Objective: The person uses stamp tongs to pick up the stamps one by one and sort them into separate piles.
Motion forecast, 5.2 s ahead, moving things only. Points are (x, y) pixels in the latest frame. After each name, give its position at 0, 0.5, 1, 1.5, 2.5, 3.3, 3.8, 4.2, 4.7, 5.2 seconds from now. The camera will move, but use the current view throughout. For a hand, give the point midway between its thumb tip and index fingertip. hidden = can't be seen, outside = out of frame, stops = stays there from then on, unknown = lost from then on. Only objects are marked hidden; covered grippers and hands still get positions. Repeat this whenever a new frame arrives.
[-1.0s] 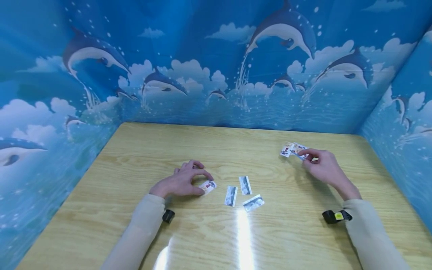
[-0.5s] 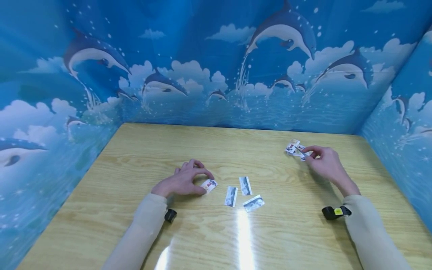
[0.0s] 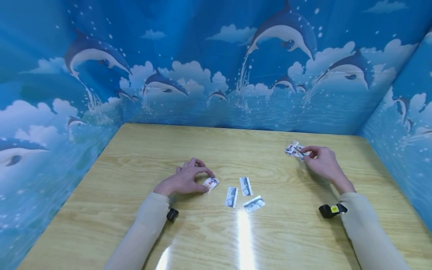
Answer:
metal stamp tongs: (304, 154) (307, 157) (293, 160) (274, 165) (247, 178) (232, 184) (229, 185) (227, 185) (226, 184) (231, 181)
right hand: (304, 156) (306, 158) (292, 160) (273, 166) (247, 180) (232, 185) (228, 186) (226, 185) (225, 184) (230, 183)

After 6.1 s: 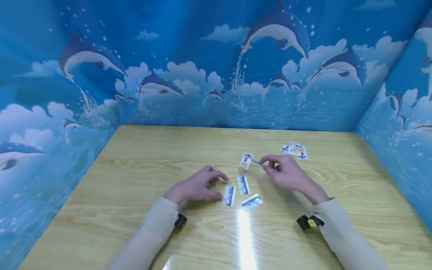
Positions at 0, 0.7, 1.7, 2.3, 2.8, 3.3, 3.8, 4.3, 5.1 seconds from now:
metal stamp tongs: (262, 165) (298, 157) (307, 158) (306, 159) (307, 163) (292, 169) (278, 176) (264, 185) (249, 192)
white stamp with colorful picture: (246, 160) (282, 152) (293, 153) stops
right hand: (262, 166) (298, 159) (309, 160) (307, 161) (308, 164) (293, 170) (279, 177) (263, 188) (250, 195)

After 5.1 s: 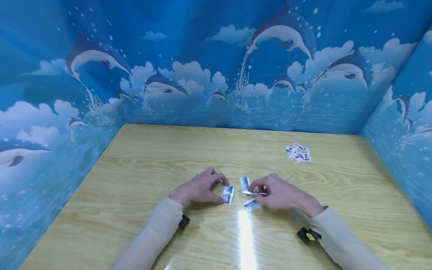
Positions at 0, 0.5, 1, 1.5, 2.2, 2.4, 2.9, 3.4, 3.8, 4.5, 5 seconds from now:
metal stamp tongs: (252, 194) (247, 195) (244, 194) (257, 182) (251, 159) (246, 157) (237, 154) (236, 153) (247, 151) (273, 171) (281, 184)
blue-gray landscape stamp: (228, 194) (228, 195) (228, 194) (242, 182) (238, 157) (233, 155) (225, 153) stops
left hand: (226, 194) (226, 194) (226, 194) (228, 194) (246, 202) (247, 203) (246, 205) (244, 206) (248, 204) stops
right hand: (253, 196) (246, 198) (245, 197) (256, 184) (250, 161) (245, 159) (236, 155) (235, 154) (247, 154) (274, 172) (282, 185)

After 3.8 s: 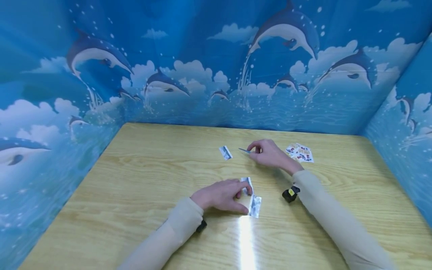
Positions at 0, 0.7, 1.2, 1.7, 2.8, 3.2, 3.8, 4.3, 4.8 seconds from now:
metal stamp tongs: (249, 151) (275, 171) (283, 185) (278, 201) (275, 201) (284, 185) (274, 163) (256, 157) (244, 155)
blue-gray landscape stamp: (255, 206) (255, 206) (255, 206) (255, 206) (256, 205) (264, 185) (256, 157) (241, 152) (231, 152)
blue-gray landscape stamp: (247, 184) (247, 184) (247, 184) (247, 184) (247, 184) (241, 177) (241, 177) (236, 183) (236, 185)
left hand: (249, 204) (251, 205) (250, 205) (250, 205) (250, 202) (245, 187) (240, 178) (235, 184) (234, 186)
right hand: (249, 154) (276, 172) (285, 186) (280, 202) (276, 203) (284, 185) (275, 163) (256, 156) (244, 154)

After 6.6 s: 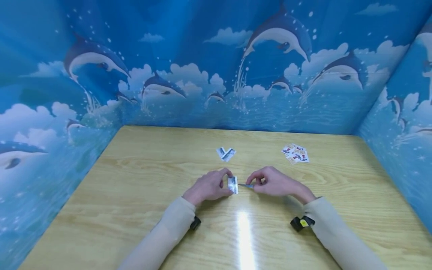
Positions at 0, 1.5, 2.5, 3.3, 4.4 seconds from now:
metal stamp tongs: (250, 186) (247, 179) (232, 159) (250, 160) (274, 200)
blue-gray landscape stamp: (233, 185) (233, 177) (220, 159) stops
left hand: (232, 185) (222, 174) (205, 156) (203, 162) (218, 184)
right hand: (251, 188) (246, 180) (230, 162) (251, 162) (270, 188)

